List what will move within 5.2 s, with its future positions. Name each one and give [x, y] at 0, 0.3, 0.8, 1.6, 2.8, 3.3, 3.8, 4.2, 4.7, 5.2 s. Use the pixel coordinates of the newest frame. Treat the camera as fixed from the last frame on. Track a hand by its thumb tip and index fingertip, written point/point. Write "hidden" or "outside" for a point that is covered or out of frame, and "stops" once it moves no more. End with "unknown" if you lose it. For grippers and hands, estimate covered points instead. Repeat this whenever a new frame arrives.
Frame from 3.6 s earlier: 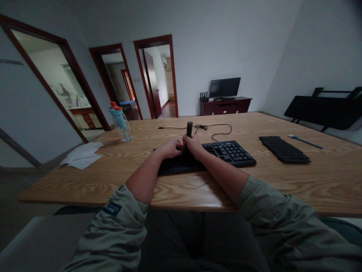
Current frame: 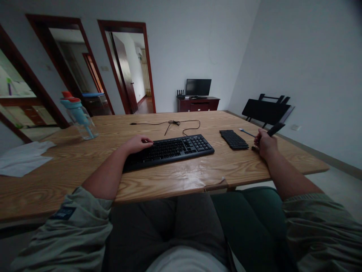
black keycap puller tool: [273, 131] [273, 131] [283, 132] [255, 139] stops
right hand: [259, 130]/[259, 136] [259, 130]/[259, 136] [269, 132]/[270, 137] [250, 145]/[252, 146] [250, 145]/[250, 144] [250, 146]/[249, 144] [250, 146]/[249, 145] [250, 146]/[249, 145] [250, 148]/[249, 145] [250, 149]/[251, 146]

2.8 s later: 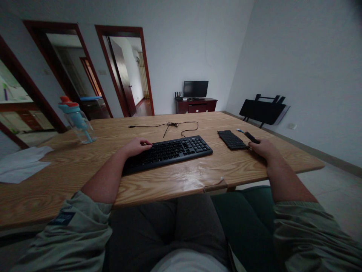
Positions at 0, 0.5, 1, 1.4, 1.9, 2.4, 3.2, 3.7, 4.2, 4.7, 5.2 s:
right hand: [248, 145]/[248, 144] [248, 145]/[247, 143] [248, 146]/[247, 145] [247, 145]/[247, 145] [248, 147]/[247, 145] [248, 149]/[249, 146] [248, 149]/[247, 146] [246, 150]/[247, 143] [245, 150]/[247, 143] [244, 149]/[246, 143] [242, 149]/[245, 143]

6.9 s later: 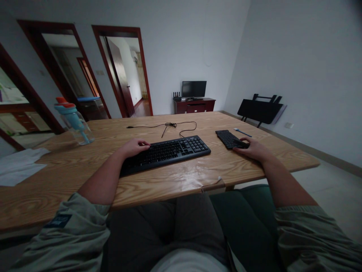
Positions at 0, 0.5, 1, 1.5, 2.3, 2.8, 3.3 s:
black keycap puller tool: [241, 144] [236, 123] [156, 125] [161, 130] stops
left hand: [151, 147]/[150, 147] [149, 146]/[149, 146] [136, 146]/[137, 146] [146, 150]/[149, 149] [146, 150]/[150, 149] [151, 151]/[153, 151] [149, 150]/[152, 150]
right hand: [234, 149]/[238, 142] [228, 128]/[227, 127] [148, 131]/[154, 138] [151, 135]/[156, 142] stops

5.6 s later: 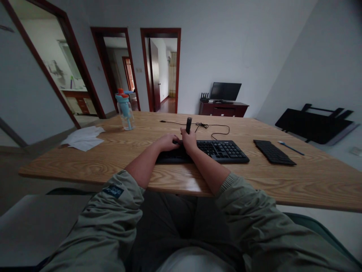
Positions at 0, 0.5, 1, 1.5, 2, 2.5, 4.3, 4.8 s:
black keycap puller tool: [188, 126] [196, 125] [203, 123] [272, 126] [348, 151] [323, 154] [286, 169] [291, 168]
small black keycap: hidden hidden hidden [246, 144] [300, 166] [284, 165] [269, 164] [278, 169]

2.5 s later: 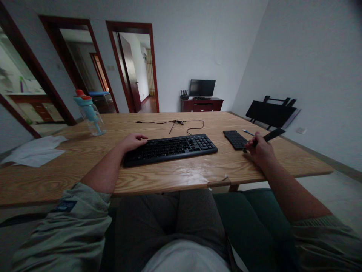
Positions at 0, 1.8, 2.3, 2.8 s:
black keycap puller tool: [269, 137] [247, 154] [250, 152] [245, 150]
small black keycap: [245, 150] [235, 151] [242, 154] hidden
right hand: [255, 131]/[253, 139] [241, 157]/[238, 154] [244, 156]/[243, 153] [239, 154]/[241, 151]

